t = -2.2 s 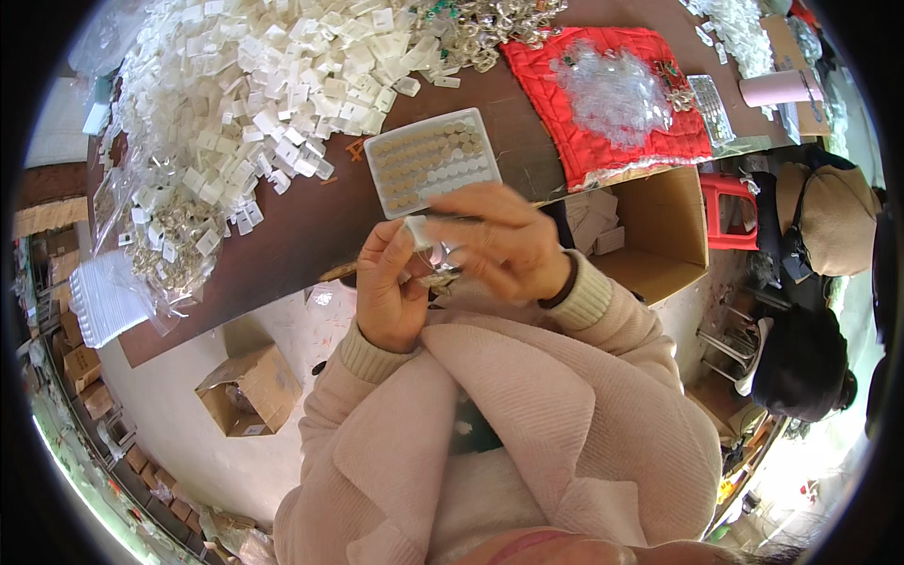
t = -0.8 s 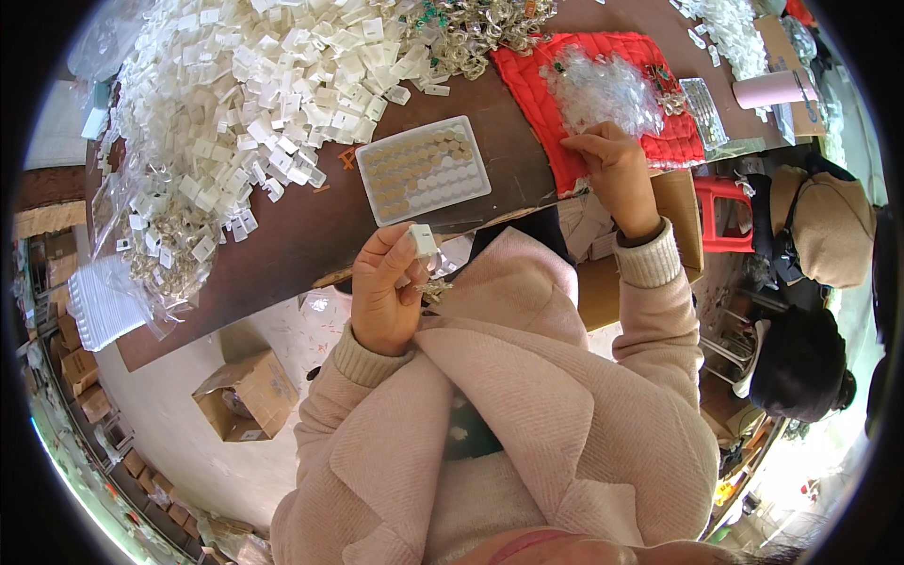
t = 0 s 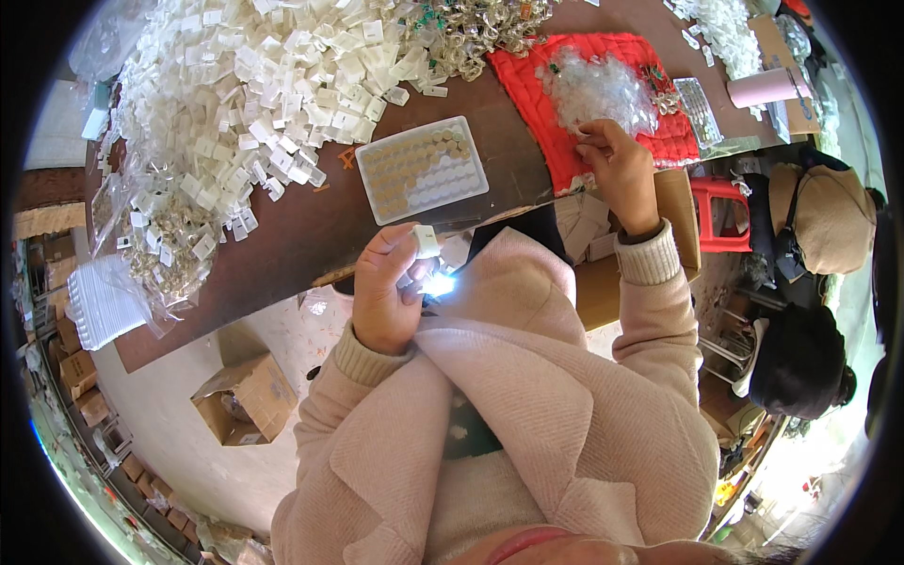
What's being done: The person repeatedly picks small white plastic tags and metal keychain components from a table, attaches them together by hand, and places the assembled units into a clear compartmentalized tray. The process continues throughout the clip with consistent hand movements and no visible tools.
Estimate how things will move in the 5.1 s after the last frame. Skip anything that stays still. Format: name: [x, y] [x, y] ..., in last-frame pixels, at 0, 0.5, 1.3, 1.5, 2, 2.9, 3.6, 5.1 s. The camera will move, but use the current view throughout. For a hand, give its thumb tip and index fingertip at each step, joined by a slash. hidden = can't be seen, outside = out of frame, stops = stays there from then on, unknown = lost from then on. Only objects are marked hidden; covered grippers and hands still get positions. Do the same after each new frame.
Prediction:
left hand: [403, 238]/[415, 225] [406, 238]/[414, 222] [404, 238]/[415, 223] [404, 239]/[416, 223] [409, 240]/[419, 224] [427, 251]/[424, 233] [399, 235]/[411, 218] [431, 188]/[443, 166]
right hand: [588, 144]/[585, 128] [580, 162]/[585, 149] [583, 154]/[573, 144] [576, 152]/[570, 144] [580, 156]/[576, 133] [463, 248]/[440, 225] [542, 84]/[553, 70] [525, 114]/[509, 81]

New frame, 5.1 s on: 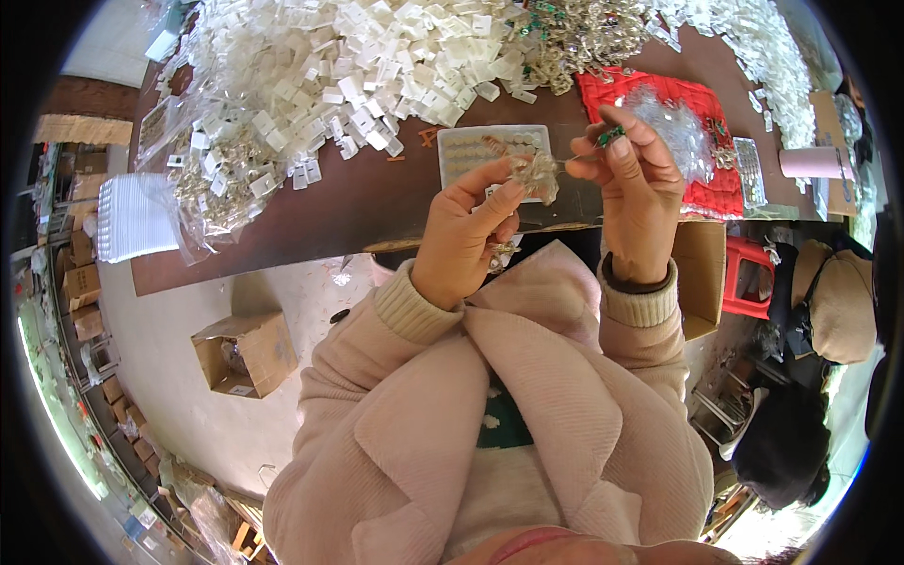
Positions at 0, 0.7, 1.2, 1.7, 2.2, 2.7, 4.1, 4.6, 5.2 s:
coiled wire with green circuit board: [542, 179] [473, 209] [480, 213] [464, 190] [381, 174] [455, 235] [452, 224] [470, 209] [450, 210]
coiled wire with green circuit board: [523, 167] [461, 173] [458, 181] [447, 191] [421, 182] [397, 174] stops
left hand: [510, 183]/[522, 167] [439, 189]/[444, 190] [452, 206]/[442, 199] [431, 204]/[428, 203] [364, 182]/[357, 186] [428, 230]/[427, 228] [427, 216]/[426, 203] [384, 141]/[360, 144] [426, 216]/[411, 190]
right hand: [612, 138]/[603, 106] [493, 197]/[504, 132] [501, 190]/[477, 161] [476, 168]/[458, 150] [392, 176]/[374, 158] [463, 147]/[448, 136] [479, 233]/[467, 213] [488, 219]/[481, 203] [473, 215]/[467, 197]

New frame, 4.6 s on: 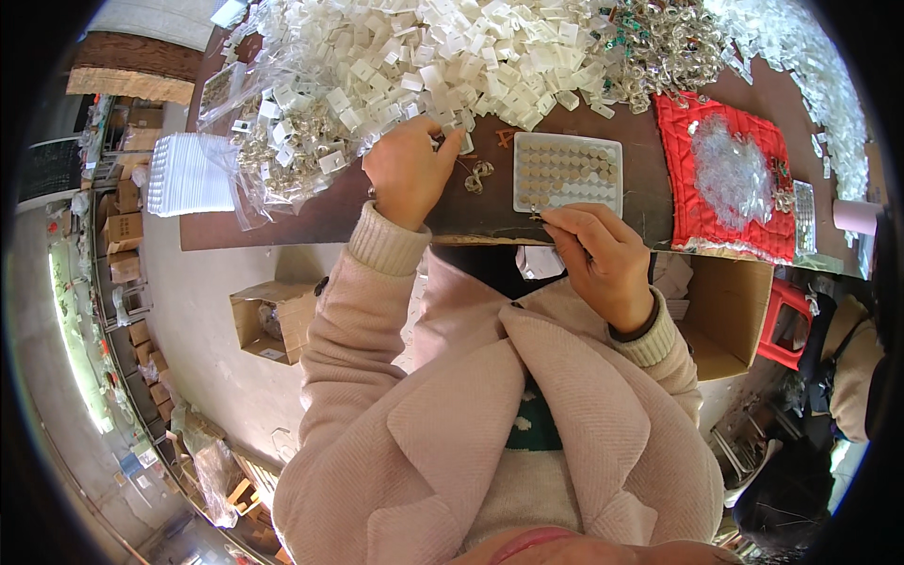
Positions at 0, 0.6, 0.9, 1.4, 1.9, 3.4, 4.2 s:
white hinged plastic case: hidden [494, 188] [502, 204] [497, 188] [498, 192] [511, 199] [496, 203]
coiled wire with green circuit board: [540, 216] [522, 215] [519, 224] [515, 230] [512, 248] [518, 253] [511, 260]
left hand: [458, 134]/[434, 134] [496, 217]/[485, 189] [511, 236]/[500, 204] [502, 226]/[487, 205] [498, 226]/[485, 206] [498, 230]/[498, 205] [482, 222]/[481, 205]
right hand: [556, 229]/[552, 212] [544, 223]/[541, 205] [540, 230]/[535, 213] [528, 234]/[525, 203] [531, 226]/[538, 203] [534, 228]/[527, 213] [543, 207]/[527, 187]

